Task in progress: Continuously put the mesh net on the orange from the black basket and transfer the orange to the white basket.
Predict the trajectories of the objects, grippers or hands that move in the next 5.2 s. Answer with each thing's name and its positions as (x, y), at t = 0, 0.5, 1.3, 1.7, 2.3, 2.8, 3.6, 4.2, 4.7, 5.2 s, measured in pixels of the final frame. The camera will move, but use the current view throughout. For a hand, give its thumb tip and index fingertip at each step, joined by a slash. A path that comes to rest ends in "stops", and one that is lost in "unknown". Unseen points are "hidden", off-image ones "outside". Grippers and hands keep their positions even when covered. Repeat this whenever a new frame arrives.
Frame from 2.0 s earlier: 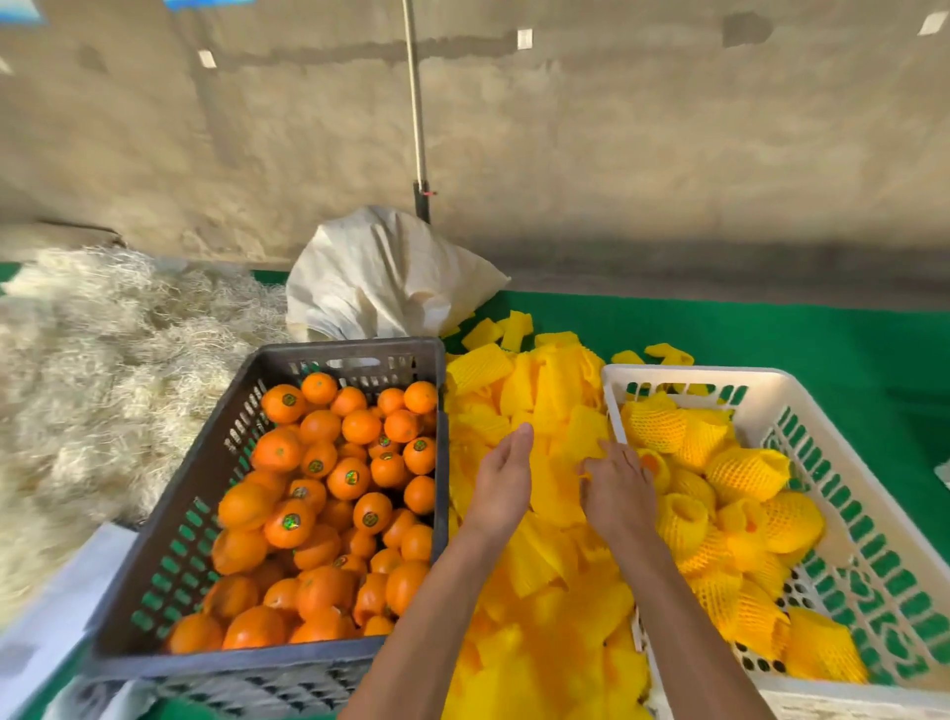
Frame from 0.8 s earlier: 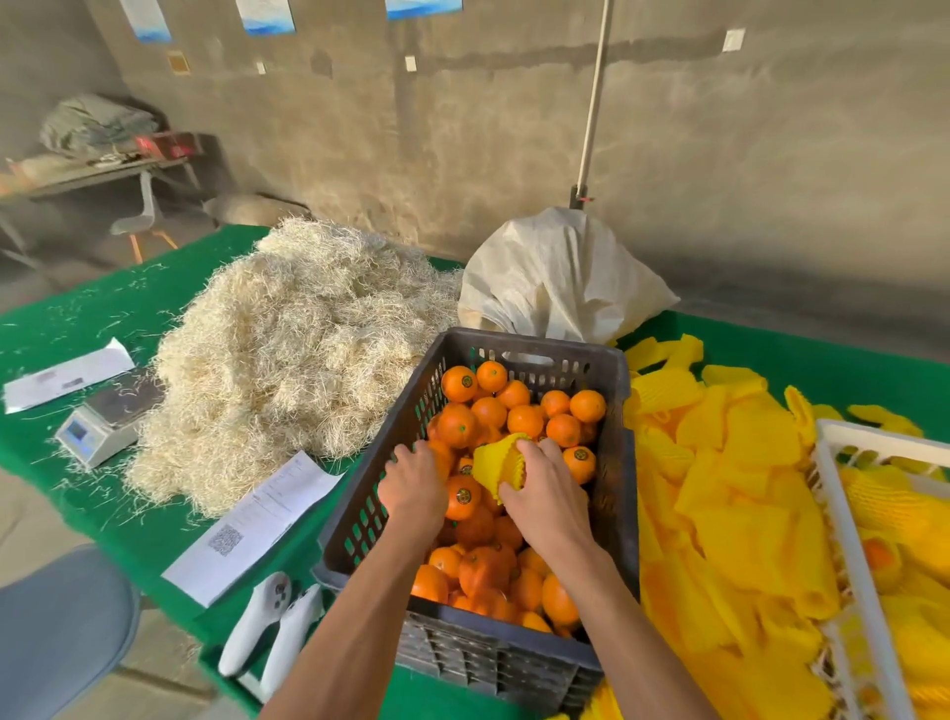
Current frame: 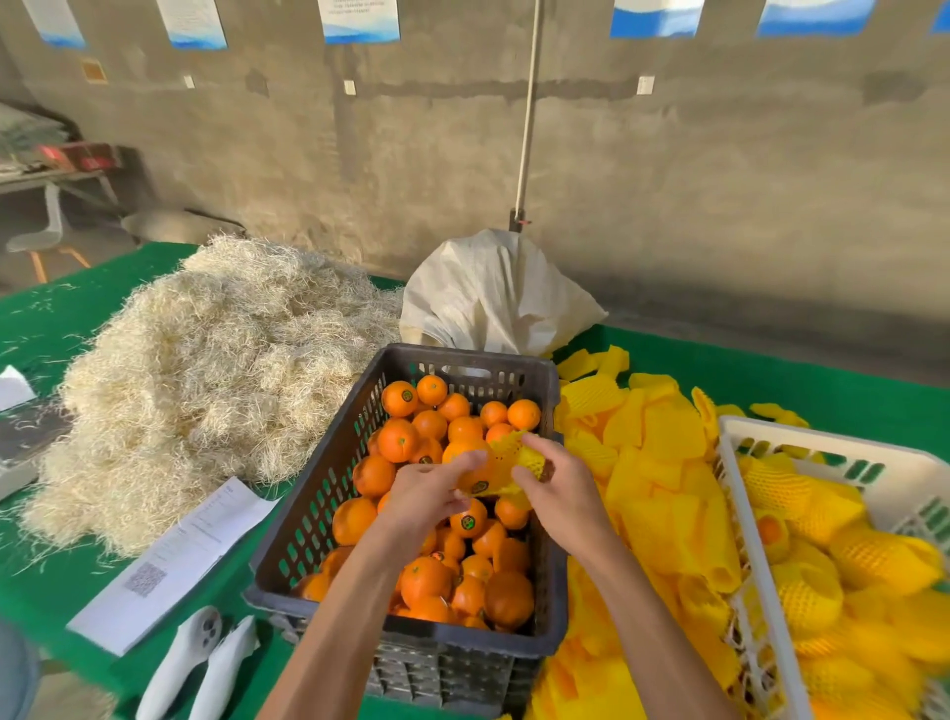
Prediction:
orange: (469, 465) (509, 446) (545, 459) (561, 459) (573, 462) (709, 466) hidden hidden hidden hidden
orange: (398, 509) (398, 509) (398, 509) (398, 509) (398, 509) (398, 509) (398, 509) (398, 509) (398, 509) (409, 490)
yellow foam mesh net: (512, 460) (524, 469) (517, 452) (540, 457) (561, 465) (676, 458) (820, 530) stops
yellow foam mesh net: hidden hidden hidden hidden hidden hidden hidden (586, 455) (472, 446) (448, 472)
left hand: (489, 452)/(478, 474) (522, 470)/(489, 437) (518, 429)/(517, 407) (543, 436)/(547, 414) (584, 458)/(572, 446) (669, 427)/(690, 446) (708, 464)/(696, 468) (531, 439)/(532, 437) (468, 459)/(489, 465) (404, 509)/(409, 493)
right hand: (513, 462)/(521, 426) (526, 460)/(551, 426) (523, 465)/(546, 439) (532, 449)/(554, 455) (620, 457)/(608, 469) (715, 481)/(741, 448) (685, 512)/(690, 488) (578, 466)/(586, 453) (468, 447)/(476, 440) (467, 448)/(467, 469)

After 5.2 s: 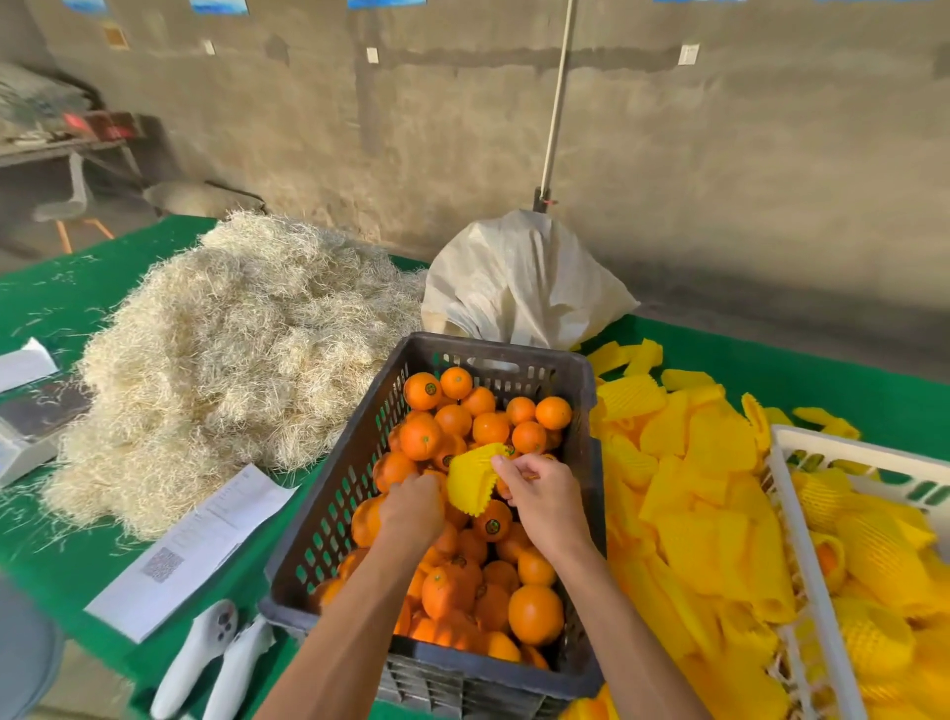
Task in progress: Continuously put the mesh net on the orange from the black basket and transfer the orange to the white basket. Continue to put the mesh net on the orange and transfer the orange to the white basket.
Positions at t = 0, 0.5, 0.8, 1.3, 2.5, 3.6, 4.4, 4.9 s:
orange: (432, 491) (489, 468) (547, 458) (564, 488) (707, 490) hidden hidden hidden
yellow foam mesh net: (475, 477) (530, 481) (571, 488) (573, 481) (694, 472) (857, 566) stops
yellow foam mesh net: hidden hidden hidden hidden hidden hidden (611, 469) (504, 474)
left hand: (427, 513)/(432, 495) (496, 446)/(491, 473) (533, 434)/(578, 471) (579, 463)/(564, 490) (720, 517)/(691, 452) (658, 484)/(655, 463) (582, 474)/(598, 507) (490, 458)/(499, 470)
right hand: (499, 455)/(498, 479) (548, 463)/(554, 468) (586, 472)/(575, 473) (624, 462)/(610, 477) (774, 497)/(757, 490) (699, 563)/(705, 538) (584, 467)/(605, 476) (508, 474)/(511, 456)

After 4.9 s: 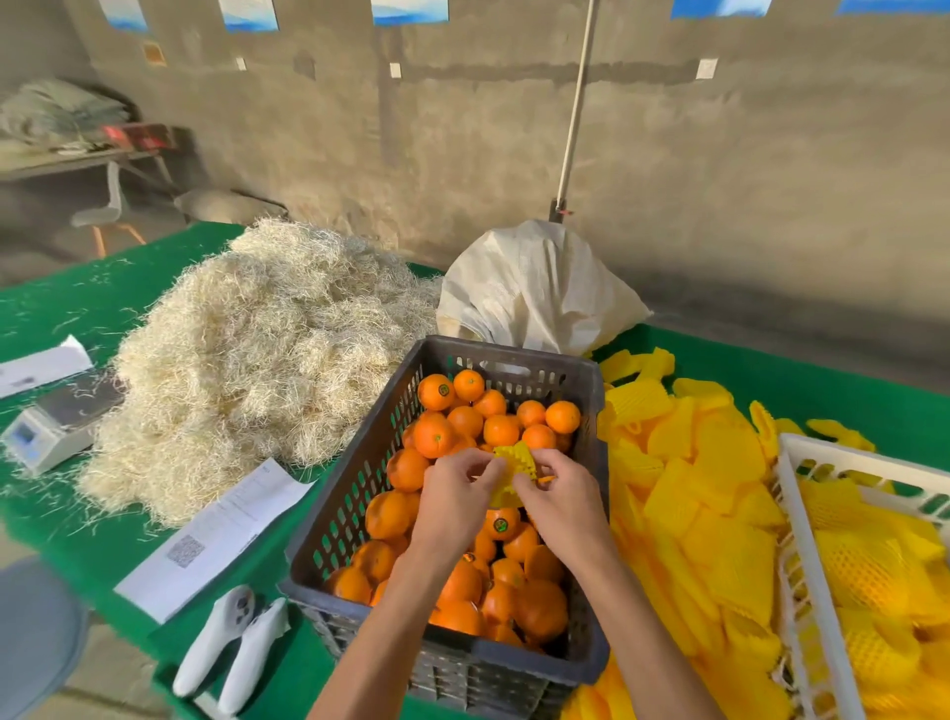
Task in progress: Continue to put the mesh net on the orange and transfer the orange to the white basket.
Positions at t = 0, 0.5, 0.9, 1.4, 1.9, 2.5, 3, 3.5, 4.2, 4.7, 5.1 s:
orange: (432, 435) (439, 434) (520, 447) (524, 480) (541, 468) (637, 462) (908, 543) hidden hidden hidden hidden
yellow foam mesh net: (512, 469) (514, 457) (528, 492) (560, 474) (553, 469) (640, 462) (905, 529) hidden hidden hidden hidden
yellow foam mesh net: hidden hidden hidden hidden hidden hidden hidden hidden (682, 493) (579, 464) (549, 476)
left hand: (499, 453)/(507, 466) (446, 450)/(439, 406) (518, 420)/(527, 428) (554, 469)/(530, 475) (571, 463)/(509, 439) (661, 467)/(609, 456) (909, 552)/(854, 490) (811, 526)/(809, 513) (666, 461)/(656, 476) (541, 454)/(556, 462) (558, 595)/(558, 552)
right hand: (515, 469)/(519, 453) (524, 441)/(534, 464) (528, 455)/(528, 465) (566, 453)/(560, 468) (579, 469)/(574, 455) (676, 496)/(669, 501) (941, 577)/outside (836, 576)/(829, 556) (687, 515)/(683, 498) (592, 465)/(590, 460) (560, 474)/(564, 467)

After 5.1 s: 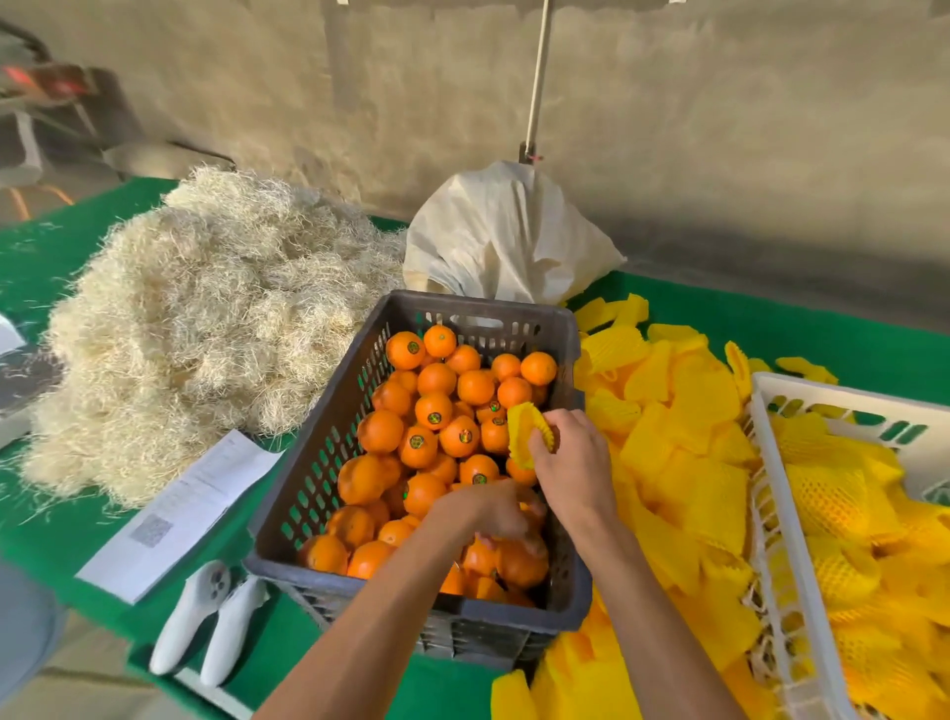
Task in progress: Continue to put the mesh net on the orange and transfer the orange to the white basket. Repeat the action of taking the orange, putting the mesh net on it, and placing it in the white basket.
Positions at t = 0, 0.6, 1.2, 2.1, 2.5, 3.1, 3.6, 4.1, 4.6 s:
orange: (521, 558) (492, 473) (525, 428) (547, 410) (545, 371) (745, 434) outside hidden hidden
yellow foam mesh net: (527, 432) (539, 425) (545, 412) (554, 393) (547, 372) (729, 428) outside hidden hidden
left hand: (539, 548)/(539, 505) (511, 492)/(497, 443) (518, 405)/(518, 401) (538, 396)/(555, 409) (568, 379)/(510, 358) (754, 469)/(743, 397) outside/(925, 491) outside/(939, 497) (673, 458)/(663, 443)
right hand: (538, 430)/(542, 422) (550, 424)/(553, 418) (536, 438)/(531, 417) (561, 413)/(575, 395) (578, 400)/(573, 407) (782, 414)/(764, 403) outside outside (645, 561)/(650, 526)

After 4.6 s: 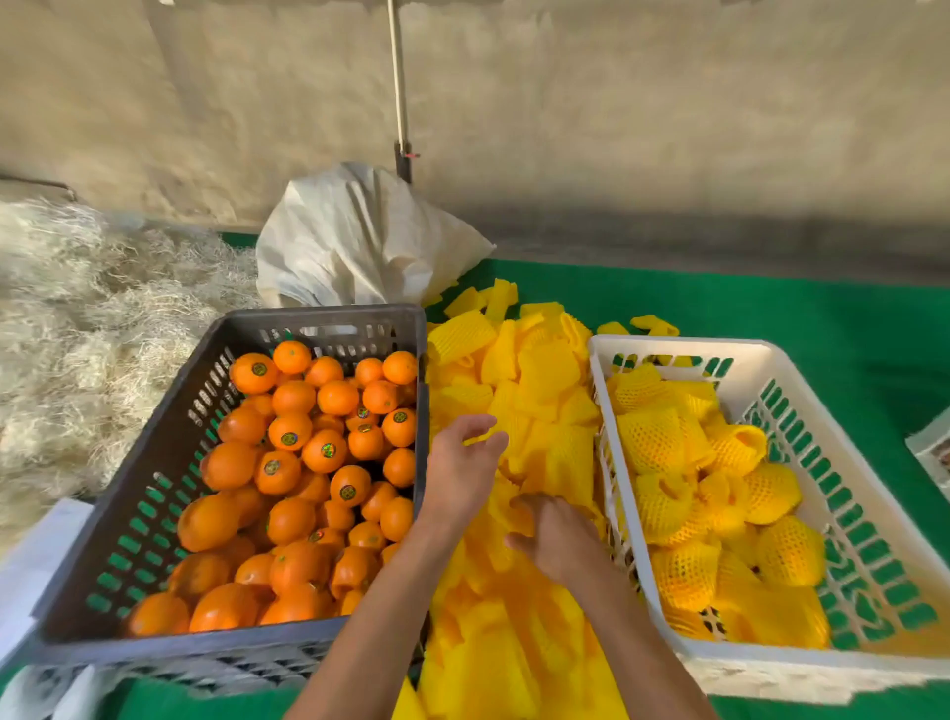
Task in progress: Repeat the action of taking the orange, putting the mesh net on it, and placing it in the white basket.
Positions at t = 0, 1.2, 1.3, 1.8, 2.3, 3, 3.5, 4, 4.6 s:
orange: hidden (285, 549) (296, 560) (281, 471) (326, 444) (318, 453) (402, 430) (625, 435) hidden
yellow foam mesh net: hidden (330, 477) (330, 488) (341, 473) (334, 458) (321, 434) (405, 409) (621, 416) hidden
left hand: (502, 431)/(495, 418) (310, 556)/(293, 549) (305, 575)/(301, 547) (284, 449)/(279, 479) (286, 415)/(336, 429) (325, 417)/(272, 431) (415, 426)/(423, 422) (621, 430)/(595, 395) (610, 436)/(616, 422)
right hand: (504, 532)/(510, 497) (332, 465)/(345, 452) (334, 472)/(345, 458) (350, 455)/(362, 439) (348, 461)/(349, 458) (330, 427)/(326, 412) (442, 417)/(449, 389) (630, 436)/(648, 403) (644, 456)/(630, 436)

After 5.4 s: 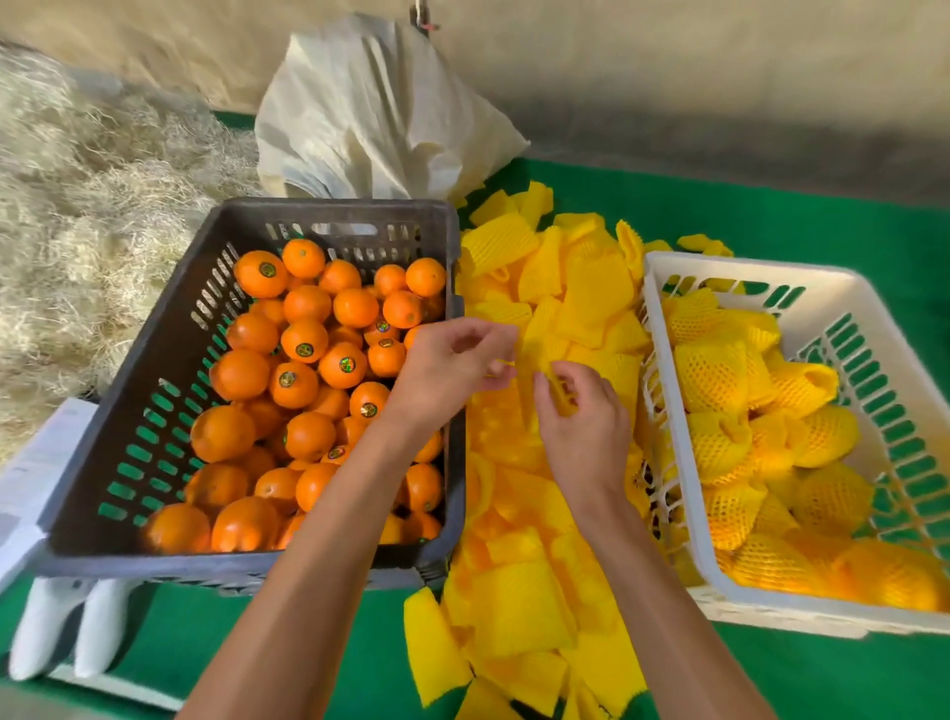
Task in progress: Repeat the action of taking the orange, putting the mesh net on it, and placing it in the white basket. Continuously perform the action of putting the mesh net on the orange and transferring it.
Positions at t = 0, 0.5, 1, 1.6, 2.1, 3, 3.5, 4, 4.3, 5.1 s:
orange: (319, 487) (319, 487) (325, 488) (302, 369) (351, 385) (422, 336) (446, 291) (523, 283) (571, 286) (769, 340)
yellow foam mesh net: (552, 383) (336, 346) (332, 397) (365, 378) (357, 352) (432, 316) (453, 283) (527, 274) (576, 278) (756, 323)
left hand: (512, 331)/(514, 345) (320, 342)/(333, 336) (320, 499)/(355, 462) (282, 346)/(318, 353) (380, 379)/(338, 384) (448, 343)/(446, 329) (482, 279)/(474, 306) (559, 295)/(519, 284) (603, 300)/(571, 290) (770, 344)/(734, 299)
right hand: (541, 377)/(551, 371) (323, 344)/(342, 347) (339, 371)/(346, 361) (354, 374)/(366, 360) (381, 341)/(380, 335) (459, 343)/(470, 299) (489, 289)/(501, 256) (561, 288)/(578, 246) (598, 297)/(619, 258) (774, 358)/(808, 322)

